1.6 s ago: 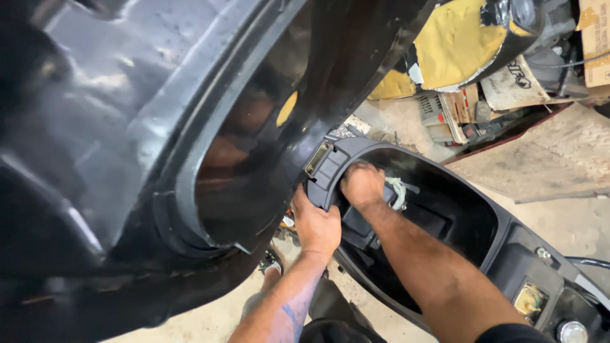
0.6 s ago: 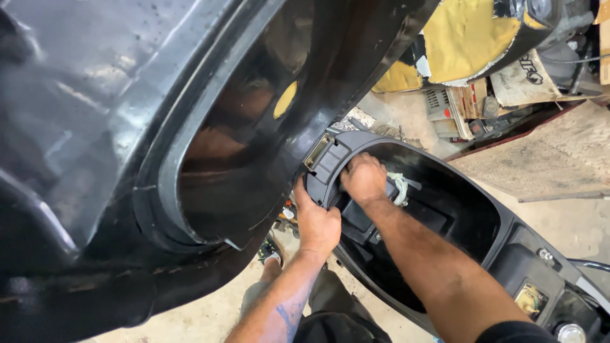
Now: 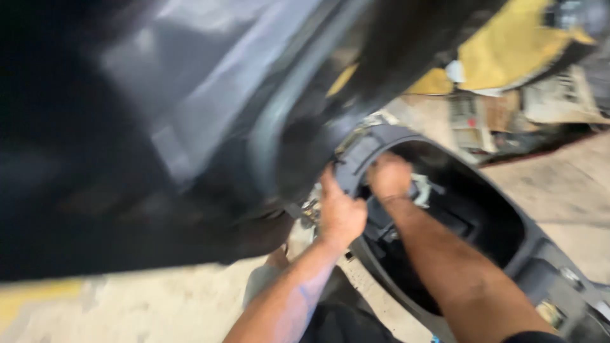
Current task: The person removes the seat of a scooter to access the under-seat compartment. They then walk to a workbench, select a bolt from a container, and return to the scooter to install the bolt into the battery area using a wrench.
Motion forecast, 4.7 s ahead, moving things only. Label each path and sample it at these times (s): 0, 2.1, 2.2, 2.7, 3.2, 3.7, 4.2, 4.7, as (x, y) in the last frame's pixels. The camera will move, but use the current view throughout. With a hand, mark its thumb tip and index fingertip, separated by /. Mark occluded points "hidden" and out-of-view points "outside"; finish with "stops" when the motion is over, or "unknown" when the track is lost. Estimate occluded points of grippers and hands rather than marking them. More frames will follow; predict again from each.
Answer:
metal T-handle socket wrench: hidden hidden hidden outside (603, 286) (499, 213) (496, 213) (480, 221)
right hand: (369, 164)/(378, 166) (312, 207)/(317, 207) (305, 216)/(310, 214) outside (601, 285)/(593, 271) (497, 207)/(490, 206) (494, 208)/(489, 207) (471, 217)/(475, 210)

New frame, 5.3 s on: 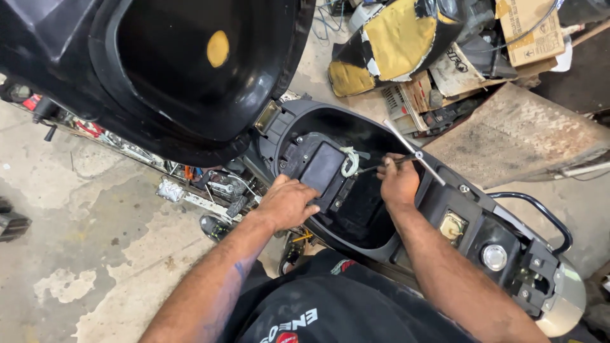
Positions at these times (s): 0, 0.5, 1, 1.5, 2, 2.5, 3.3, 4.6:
metal T-handle socket wrench: (400, 161) (395, 164) (403, 181) (389, 189) (382, 178) (389, 188) (382, 200) (372, 210)
left hand: (320, 209)/(318, 196) (312, 220)/(310, 210) (293, 210)/(293, 197) (293, 213)/(295, 197) (307, 222)/(295, 199) (307, 222)/(293, 198) (331, 210)/(322, 192) (366, 224)/(375, 216)
right hand: (388, 159)/(388, 156) (376, 160)/(377, 154) (385, 168)/(385, 174) (373, 175)/(376, 181) (361, 172)/(368, 173) (362, 189)/(363, 187) (356, 197)/(358, 196) (369, 223)/(382, 224)

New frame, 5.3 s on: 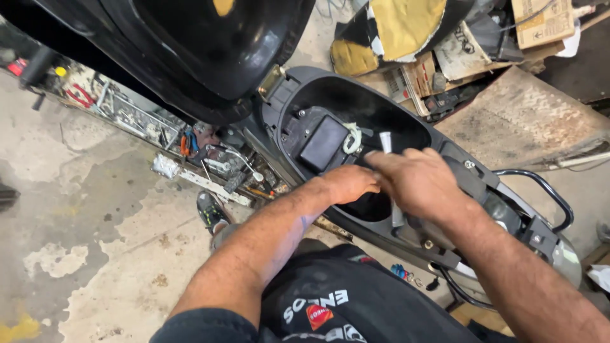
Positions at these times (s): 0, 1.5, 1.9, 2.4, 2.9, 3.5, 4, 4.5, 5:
metal T-handle socket wrench: (389, 183) (382, 180) (384, 176) (376, 174) (380, 176) (382, 184) (383, 177) (383, 184) (381, 175)
left hand: (378, 190)/(380, 184) (372, 184)/(380, 178) (371, 182)/(375, 176) (364, 182)/(362, 180) (371, 185)/(367, 182) (373, 184)/(370, 181) (368, 185)/(367, 181) (369, 186)/(372, 182) (368, 183)/(374, 177)
right hand: (381, 184)/(376, 166) (356, 195)/(369, 197) (347, 190)/(354, 194) (382, 162)/(396, 166) (384, 200)/(400, 209) (368, 164)/(374, 167) (403, 177)/(407, 179) (400, 196)/(387, 164) (390, 174)/(397, 170)

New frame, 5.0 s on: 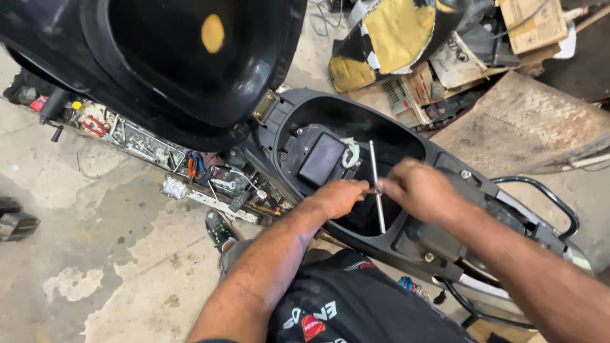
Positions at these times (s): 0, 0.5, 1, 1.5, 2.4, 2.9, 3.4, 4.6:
metal T-handle socket wrench: (375, 190) (372, 185) (374, 191) (375, 189) (375, 193) (376, 193) (376, 195) (304, 131)
left hand: (364, 197)/(370, 190) (365, 197)/(365, 195) (363, 198)/(367, 192) (363, 198)/(368, 194) (358, 197)/(366, 194) (356, 198)/(366, 195) (358, 198)/(366, 193) (304, 142)/(300, 140)
right hand: (380, 188)/(387, 184) (361, 181)/(378, 208) (374, 215)/(378, 186) (388, 209)/(366, 177) (365, 202)/(386, 186) (377, 205)/(386, 186) (372, 180)/(386, 199) (301, 136)/(305, 129)

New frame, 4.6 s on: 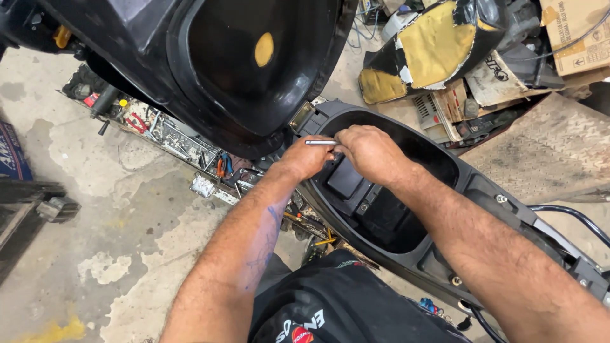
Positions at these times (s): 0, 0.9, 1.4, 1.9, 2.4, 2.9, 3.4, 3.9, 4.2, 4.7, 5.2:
metal T-handle socket wrench: (337, 145) (333, 149) (350, 173) (353, 164) (331, 148) (341, 173) (359, 172) (336, 132) (314, 128) (328, 139) (352, 152)
left hand: (336, 155)/(332, 153) (335, 156)/(330, 155) (320, 157)/(327, 148) (330, 188)/(300, 161) (313, 187)/(294, 158) (335, 191)/(295, 158) (323, 184)/(296, 155) (322, 182)/(291, 153) (321, 180)/(292, 152) (337, 169)/(330, 154) (347, 164)/(342, 163)
right hand: (336, 150)/(340, 144) (334, 149)/(338, 148) (352, 179)/(361, 179) (358, 168)/(364, 166) (331, 151)/(338, 150) (341, 178)/(345, 176) (364, 178)/(362, 172) (335, 140)/(340, 139) (319, 132)/(325, 135) (323, 144)/(328, 123) (337, 175)/(350, 191)

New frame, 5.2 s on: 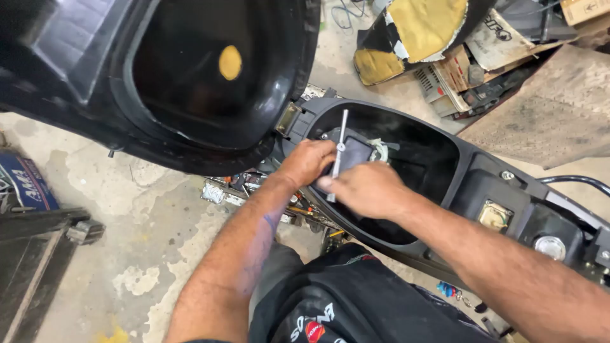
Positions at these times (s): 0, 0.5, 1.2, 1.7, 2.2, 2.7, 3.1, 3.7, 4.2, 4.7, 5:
metal T-handle socket wrench: (338, 150) (323, 144) (322, 150) (333, 154) (342, 178) (341, 162) (323, 146) (303, 137) (314, 148) stops
left hand: (338, 160)/(333, 160) (328, 157)/(322, 152) (322, 161)/(317, 158) (327, 164)/(326, 159) (314, 165)/(318, 139) (305, 158)/(308, 123) (323, 163)/(321, 140) (323, 158)/(320, 159) (320, 158)/(317, 156) (323, 158)/(316, 156) (316, 160)/(311, 152)
right hand: (320, 179)/(338, 192) (342, 163)/(344, 142) (326, 189)/(321, 170) (320, 189)/(331, 185) (341, 189)/(345, 174) (335, 164)/(333, 159) (312, 146)/(319, 122) (297, 151)/(305, 154) (306, 143)/(323, 143) (323, 160)/(344, 162) (306, 148)/(333, 149)

